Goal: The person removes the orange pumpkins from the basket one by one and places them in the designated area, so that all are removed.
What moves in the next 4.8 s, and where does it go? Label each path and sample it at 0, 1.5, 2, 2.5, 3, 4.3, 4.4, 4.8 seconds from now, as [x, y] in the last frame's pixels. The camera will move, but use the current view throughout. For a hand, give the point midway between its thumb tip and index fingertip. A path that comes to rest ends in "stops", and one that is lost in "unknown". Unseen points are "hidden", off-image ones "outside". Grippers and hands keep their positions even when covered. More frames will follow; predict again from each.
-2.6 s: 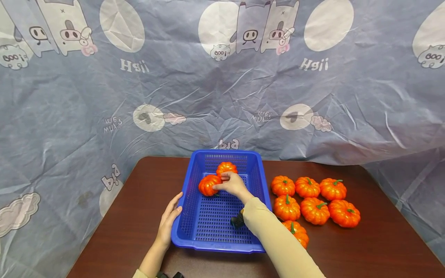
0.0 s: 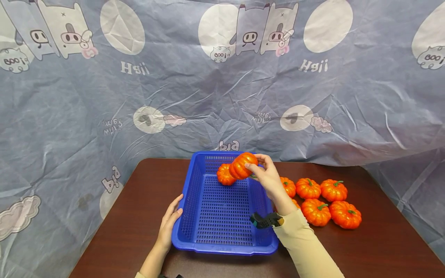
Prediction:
small orange pumpkin: [243, 165] [312, 210] [325, 224] [326, 234] [323, 236] stops
right hand: [255, 161] [317, 200] [329, 213] [329, 224] [325, 228] [330, 213] [329, 208] [316, 184]

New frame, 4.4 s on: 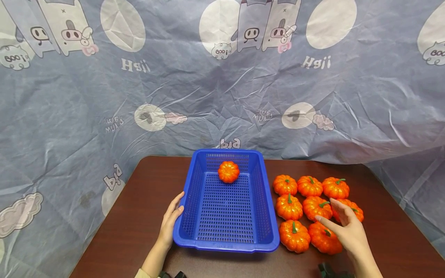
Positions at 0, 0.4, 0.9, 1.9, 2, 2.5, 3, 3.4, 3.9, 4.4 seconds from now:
right hand: [331, 206] [318, 182] [292, 160] [243, 155] [240, 156] [236, 163] [236, 168] [236, 170] [231, 172] [229, 171]

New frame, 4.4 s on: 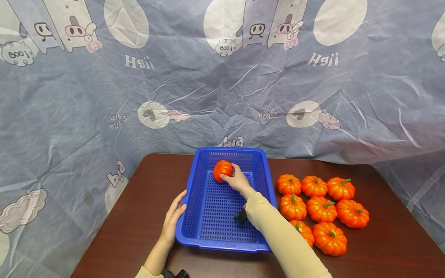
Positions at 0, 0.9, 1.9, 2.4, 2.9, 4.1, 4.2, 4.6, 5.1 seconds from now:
small orange pumpkin: [223, 171] [224, 170] [261, 162] [281, 175] [316, 183] [374, 223] [376, 226] [379, 240] [365, 242]
right hand: [232, 170] [232, 167] [270, 158] [290, 170] [324, 174] [383, 217] [387, 221] [390, 234] [379, 237]

